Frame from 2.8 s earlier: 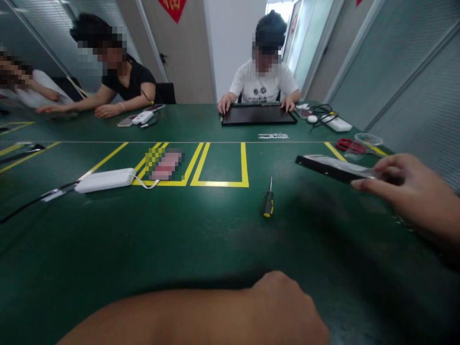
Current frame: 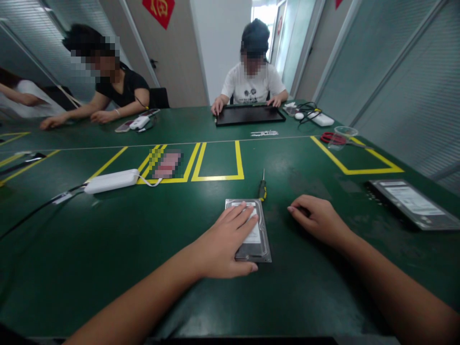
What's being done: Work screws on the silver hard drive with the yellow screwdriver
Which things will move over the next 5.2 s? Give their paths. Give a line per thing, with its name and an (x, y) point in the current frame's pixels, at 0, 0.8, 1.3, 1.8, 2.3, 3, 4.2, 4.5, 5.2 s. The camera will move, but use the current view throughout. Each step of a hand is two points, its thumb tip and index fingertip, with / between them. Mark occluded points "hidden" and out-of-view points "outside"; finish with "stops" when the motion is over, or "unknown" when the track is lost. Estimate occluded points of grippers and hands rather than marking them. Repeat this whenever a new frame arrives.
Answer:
left hand: (256, 274)/(259, 217) (248, 231)/(256, 218) (253, 284)/(259, 218) (252, 282)/(261, 218) (250, 264)/(260, 219) (248, 283)/(259, 219) (248, 274)/(251, 220) (247, 270)/(249, 216) (245, 259)/(248, 211)
right hand: (290, 208)/(292, 214) (294, 207)/(298, 213) (296, 206)/(299, 211) (297, 206)/(301, 211) (297, 206)/(300, 210) (295, 208)/(298, 212) (370, 194)/(373, 199) stops

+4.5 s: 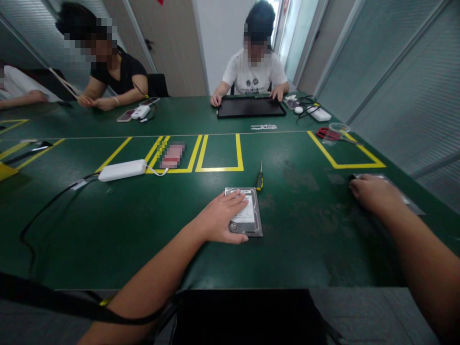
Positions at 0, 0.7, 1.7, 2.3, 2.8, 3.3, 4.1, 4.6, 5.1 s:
small screw: hidden hidden hidden (237, 193) (223, 184) (224, 183) (225, 182) stops
left hand: (245, 241)/(248, 201) (244, 234)/(246, 197) (237, 197)/(238, 191) (236, 198)/(238, 198) (222, 187)/(224, 185) (223, 184)/(224, 183) (224, 181)/(224, 184) (227, 180)/(226, 182) (229, 182)/(228, 184)
right hand: (350, 186)/(354, 191) (349, 184)/(352, 189) (244, 190)/(245, 195) (239, 194)/(241, 201) (232, 212)/(229, 204) stops

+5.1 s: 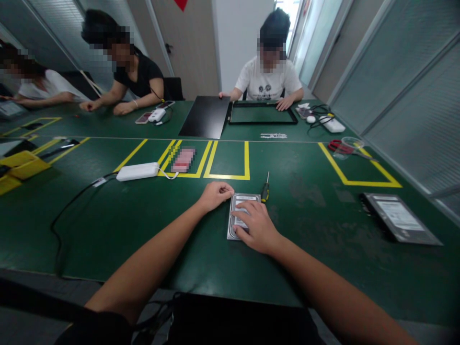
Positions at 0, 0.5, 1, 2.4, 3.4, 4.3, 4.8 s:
yellow and black screwdriver: (266, 189) (266, 189) (266, 189) (273, 179) (241, 161) (239, 167) (238, 167)
left hand: (234, 194)/(233, 194) (233, 193)/(233, 193) (232, 193)/(232, 191) (246, 244)/(259, 216) (251, 244)/(258, 216) unknown
right hand: (235, 227)/(231, 214) (235, 226)/(231, 214) (235, 226)/(231, 214) (276, 187)/(276, 177) (235, 158)/(236, 148) (234, 162)/(236, 157) (234, 162)/(236, 157)

